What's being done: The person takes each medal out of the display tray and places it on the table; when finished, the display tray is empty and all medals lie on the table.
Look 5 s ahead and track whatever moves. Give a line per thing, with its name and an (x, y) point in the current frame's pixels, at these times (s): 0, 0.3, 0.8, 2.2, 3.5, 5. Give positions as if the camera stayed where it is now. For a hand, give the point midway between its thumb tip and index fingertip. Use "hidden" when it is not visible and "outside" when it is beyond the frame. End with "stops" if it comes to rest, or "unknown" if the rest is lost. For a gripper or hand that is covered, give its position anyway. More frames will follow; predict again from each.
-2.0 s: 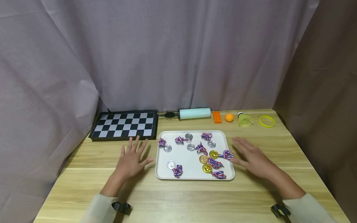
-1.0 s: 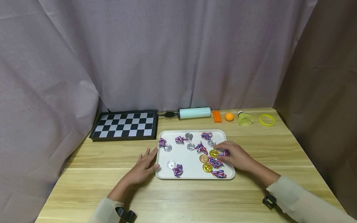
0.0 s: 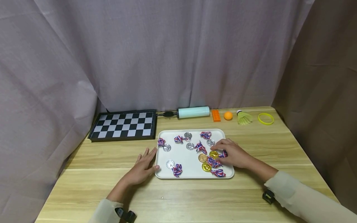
gold medal with striped ribbon: (214, 154) (215, 154) (223, 147) (235, 136) stops
silver medal with striped ribbon: (211, 142) (211, 142) (211, 142) (211, 142) (211, 142) (220, 136)
right hand: (219, 153) (219, 155) (226, 147) (239, 136) (216, 141) (223, 137)

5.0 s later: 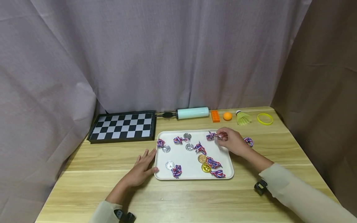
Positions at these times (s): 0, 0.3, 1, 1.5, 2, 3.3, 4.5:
silver medal with striped ribbon: (219, 137) (235, 131) (258, 138) (257, 138) hidden (257, 138) (257, 138)
bronze medal with striped ribbon: (202, 159) (202, 159) (202, 159) (202, 159) (202, 159) (202, 158) (212, 146)
right hand: (222, 137) (238, 131) (261, 137) (261, 138) (255, 134) (205, 157) (215, 146)

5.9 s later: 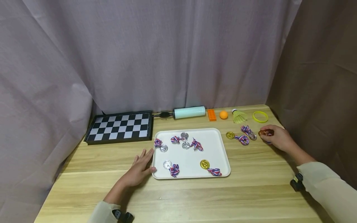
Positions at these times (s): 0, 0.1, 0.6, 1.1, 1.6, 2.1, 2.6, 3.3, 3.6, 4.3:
gold medal with striped ribbon: (205, 164) (205, 164) (205, 164) (205, 164) (205, 164) (206, 164) (206, 165) (218, 154) (235, 147) (235, 150)
right hand: (264, 133) (265, 132) (259, 132) (228, 149) (209, 162) (209, 163) (210, 165) (222, 154) (237, 147) (238, 150)

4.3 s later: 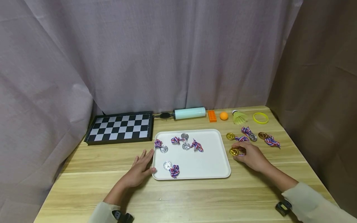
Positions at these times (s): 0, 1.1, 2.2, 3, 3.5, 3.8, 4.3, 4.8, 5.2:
silver medal with striped ribbon: (187, 146) (186, 146) (193, 148) (250, 146) (254, 150) stops
right hand: (238, 151) (194, 146) (198, 148) (252, 145) (257, 149) (257, 148) (244, 140) (212, 137) (195, 135)

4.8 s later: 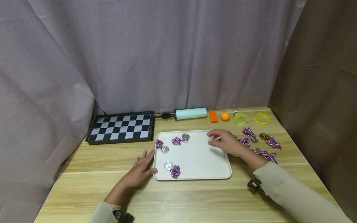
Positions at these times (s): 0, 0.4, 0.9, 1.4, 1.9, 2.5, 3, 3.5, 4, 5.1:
silver medal with striped ribbon: (185, 137) (185, 137) (185, 137) (187, 137) (190, 136) (214, 142) (263, 145) (281, 155) stops
right hand: (213, 138) (196, 135) (191, 138) (192, 138) (195, 138) (219, 142) (265, 145) (285, 154) (283, 153) (206, 162)

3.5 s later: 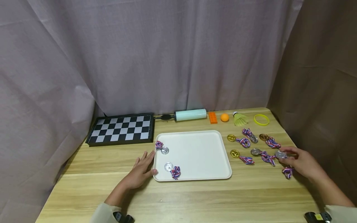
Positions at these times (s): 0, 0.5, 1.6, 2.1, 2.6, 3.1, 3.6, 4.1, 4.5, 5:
silver medal with striped ribbon: (170, 167) (170, 167) (170, 167) (170, 167) (171, 167) (173, 167) (187, 165) (232, 166) (241, 175) (240, 177)
right hand: (284, 154) (283, 153) (206, 163) (176, 167) (175, 169) (176, 168) (189, 166) (233, 165) (243, 172) (242, 171)

